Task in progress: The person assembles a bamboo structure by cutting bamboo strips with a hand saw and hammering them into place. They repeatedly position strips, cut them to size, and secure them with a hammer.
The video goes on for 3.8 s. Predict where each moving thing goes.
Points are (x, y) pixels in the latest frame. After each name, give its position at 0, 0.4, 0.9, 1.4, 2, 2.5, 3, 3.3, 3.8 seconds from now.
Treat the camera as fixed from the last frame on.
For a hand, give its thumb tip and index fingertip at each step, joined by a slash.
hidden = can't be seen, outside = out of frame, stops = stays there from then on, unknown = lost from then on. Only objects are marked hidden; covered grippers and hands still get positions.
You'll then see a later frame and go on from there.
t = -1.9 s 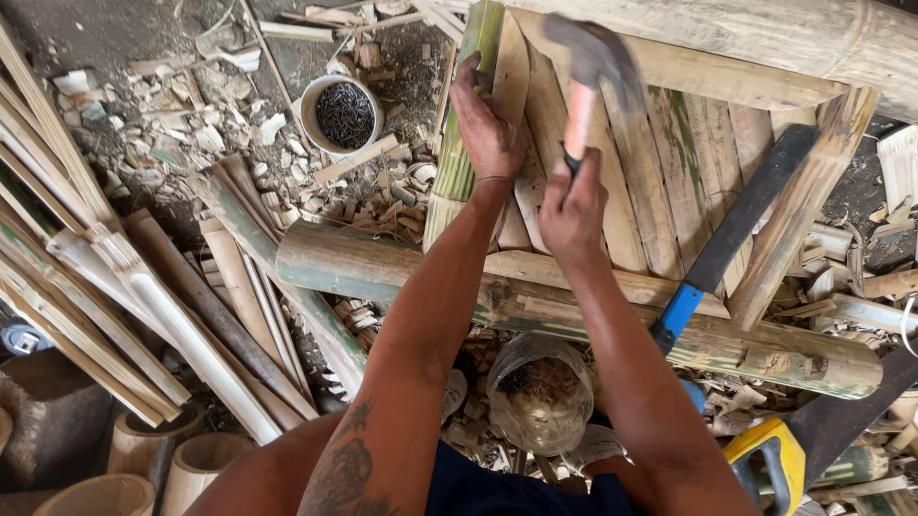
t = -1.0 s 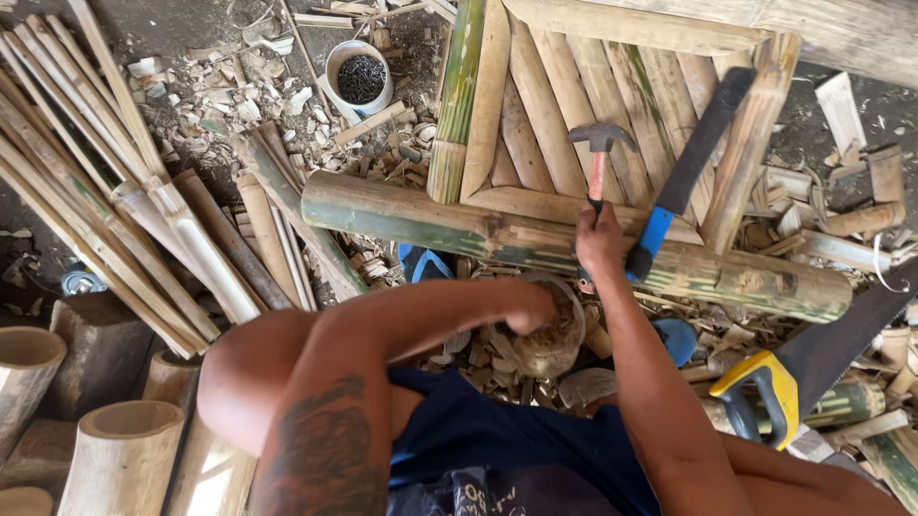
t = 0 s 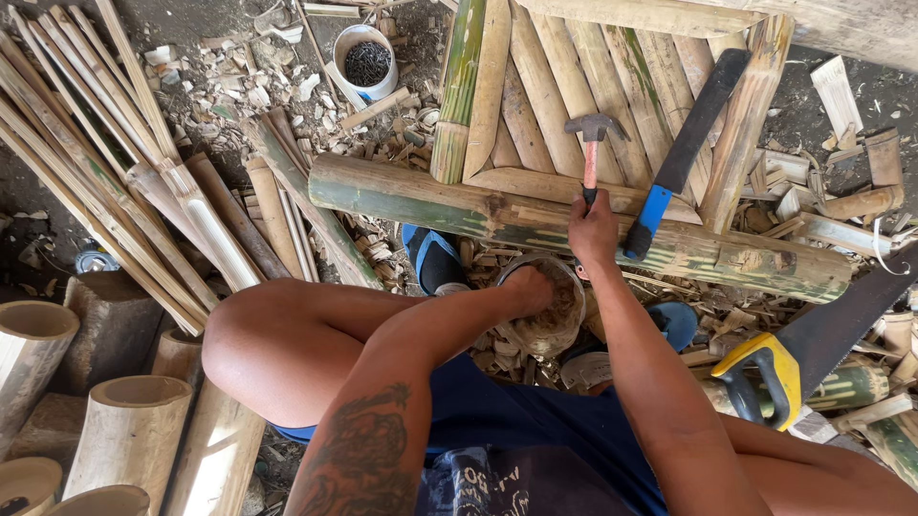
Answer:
claw hammer: (590, 179) (592, 180) (593, 184) (531, 172) (537, 169) (567, 159) (525, 171) stops
left hand: (534, 303)/(533, 300) (537, 293)/(542, 284) (475, 115)/(476, 109) (489, 121)/(494, 91) (490, 124)/(491, 101) (491, 158)/(455, 88) (487, 150)/(453, 87) (465, 123)/(453, 84) (451, 136)/(452, 90)
right hand: (578, 198)/(588, 200) (579, 199)/(589, 202) (575, 196)/(585, 200) (524, 184)/(527, 186) (527, 192)/(530, 194) (530, 179)/(529, 172) (506, 189)/(508, 191) (501, 189)/(502, 186) (505, 186)/(511, 171)

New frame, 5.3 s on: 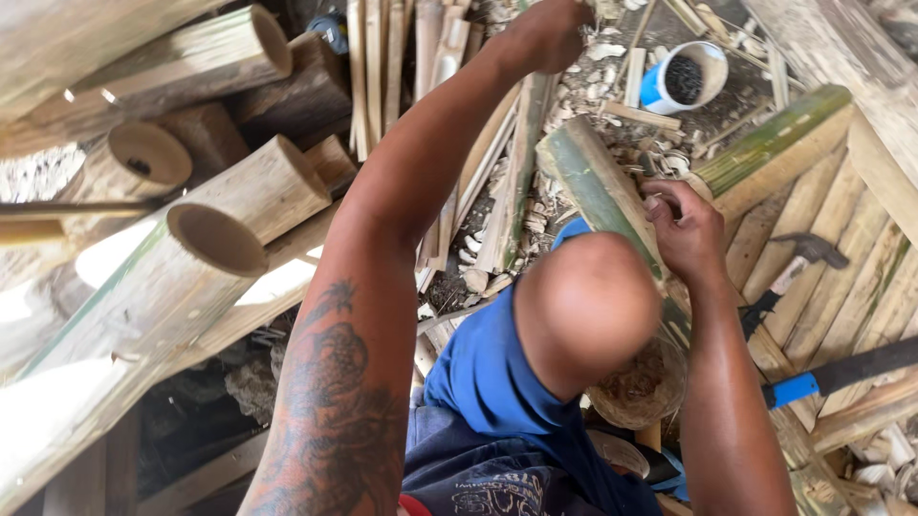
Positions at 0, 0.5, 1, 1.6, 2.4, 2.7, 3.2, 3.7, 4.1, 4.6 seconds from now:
blue-handled machete: (861, 367) (861, 367) (861, 367) (861, 367) (907, 384) outside outside outside outside outside
flat bamboo strip: (448, 64) (433, 146) (621, 101) (883, 296) (872, 347) (892, 375) (874, 366) (895, 330) (908, 355) (861, 340)
left hand: (570, 39)/(591, 27) (415, 198)/(414, 160) (575, 106)/(596, 99) outside outside outside outside outside outside (907, 476)/outside
right hand: (652, 201)/(652, 185) (587, 207)/(585, 193) (740, 237)/(761, 214) (869, 402)/(880, 397) (888, 441)/(887, 445) outside outside outside outside outside

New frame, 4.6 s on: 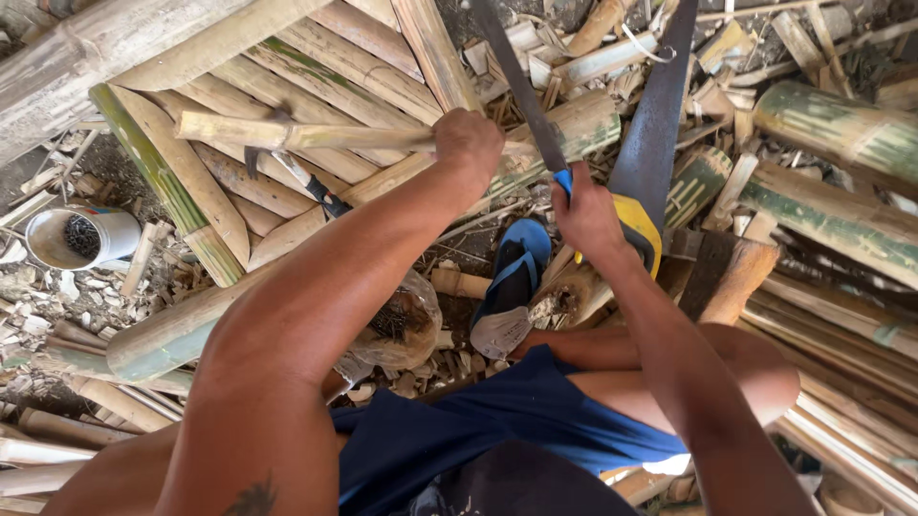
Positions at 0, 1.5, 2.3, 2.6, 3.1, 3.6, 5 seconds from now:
blue-handled machete: (529, 109) (523, 117) (541, 102) (534, 140) (543, 136) (525, 132) (542, 125)
flat bamboo strip: (359, 138) (344, 142) (352, 187) (361, 241) (409, 155) (435, 83) (450, 95)
left hand: (454, 167)/(457, 146) (444, 160)/(462, 135) (449, 165)/(451, 140) (443, 206)/(453, 159) (408, 86)/(399, 73) (408, 41)/(385, 21) (431, 57)/(409, 30)
right hand: (555, 185)/(572, 167) (545, 181)/(563, 167) (538, 182)/(542, 171) (524, 199)/(535, 202) (518, 194)/(531, 195) (498, 197)/(515, 190) (502, 195)/(522, 185)

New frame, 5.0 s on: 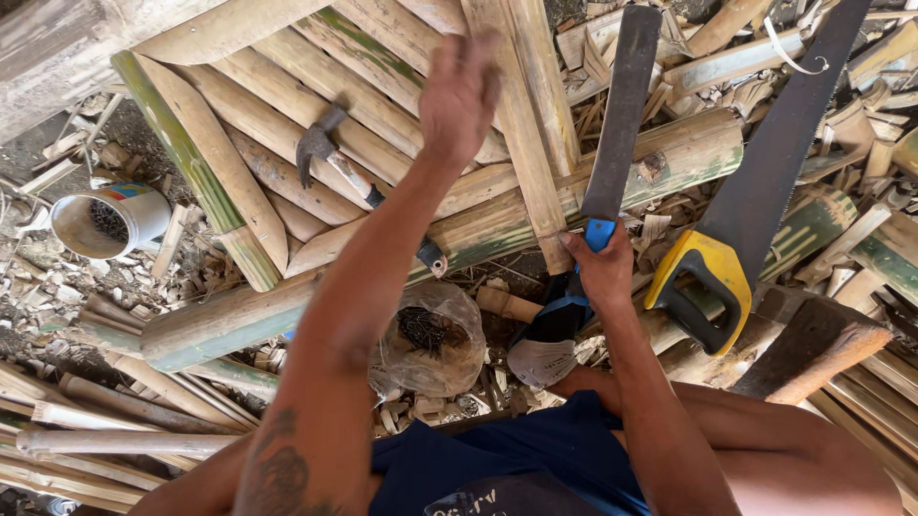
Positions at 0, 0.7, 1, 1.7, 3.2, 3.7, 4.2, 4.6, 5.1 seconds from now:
blue-handled machete: (614, 143) (609, 147) (609, 152) (591, 164) (645, 146) (639, 128) (611, 132) (657, 174) (729, 198)
flat bamboo strip: (519, 122) (515, 120) (514, 112) (484, 275) (602, 214) (598, 192) (589, 207) (560, 278) (570, 286)
left hand: (504, 77)/(482, 44) (513, 187)/(543, 153) (513, 192)/(540, 149) (595, 227)/(559, 200) (586, 272)/(580, 238) (572, 267)/(566, 245) (576, 266)/(565, 251) (583, 272)/(567, 244) (582, 237)/(584, 262)
right hand: (564, 235)/(587, 225) (564, 235)/(584, 226) (566, 236)/(585, 224) (602, 251)/(625, 233) (652, 220)/(680, 202) (646, 211)/(671, 194) (626, 224)/(649, 207) (631, 245)/(646, 245) (662, 298)/(690, 286)

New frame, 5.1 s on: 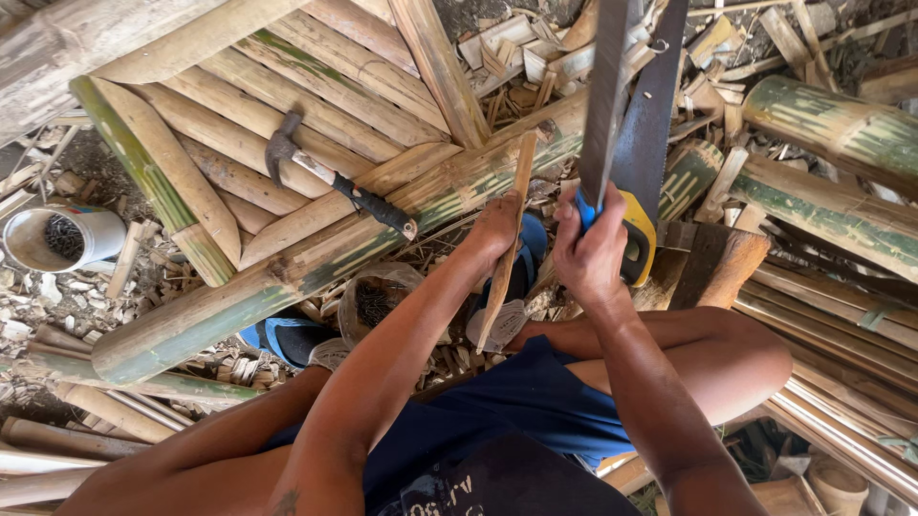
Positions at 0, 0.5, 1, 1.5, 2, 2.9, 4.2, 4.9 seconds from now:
blue-handled machete: (602, 115) (554, 105) (571, 103) (557, 107) (558, 100) (530, 104) (548, 134) (544, 131)
flat bamboo strip: (509, 241) (513, 239) (509, 238) (500, 239) (488, 237) (475, 244) (390, 56) (414, 50)
left hand: (510, 191)/(518, 217) (515, 185)/(520, 211) (515, 185)/(515, 210) (508, 186)/(506, 210) (499, 192)/(490, 203) (498, 195)/(490, 201) (400, 94)/(437, 79) (406, 96)/(451, 80)
right hand: (571, 211)/(590, 195) (551, 200)/(569, 191) (562, 198)/(579, 191) (558, 205)/(572, 193) (555, 192)/(572, 184) (541, 190)/(562, 181) (551, 177)/(575, 171) (540, 178)/(563, 178)

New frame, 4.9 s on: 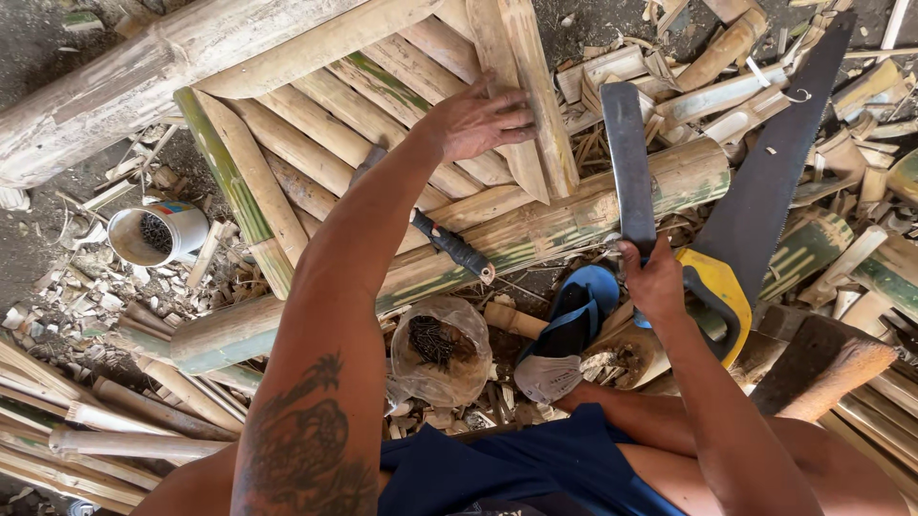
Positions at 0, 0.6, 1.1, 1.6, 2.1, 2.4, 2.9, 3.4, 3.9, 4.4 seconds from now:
blue-handled machete: (633, 193) (644, 185) (643, 191) (644, 187) (640, 190) (625, 205) (678, 197) (665, 186) (696, 207) (622, 193)
flat bamboo strip: (503, 93) (510, 88) (510, 94) (506, 92) (506, 90) (509, 120) (571, 312) stops
left hand: (487, 138)/(538, 128) (491, 143)/(542, 116) (492, 139)/(542, 118) (490, 135)/(535, 117) (490, 134)/(527, 111) (533, 145)/(545, 123) (586, 249)/(592, 260) (585, 242)/(586, 258) (586, 240)/(588, 256) (583, 243)/(581, 260)
right hand: (619, 245)/(644, 246) (621, 240)/(640, 247) (618, 244)/(636, 251) (618, 244)/(636, 253) (613, 243)/(630, 257) (608, 258)/(615, 256) (635, 302)/(661, 285) (626, 283)/(649, 277) (641, 284)/(664, 282) (614, 269)/(631, 256)

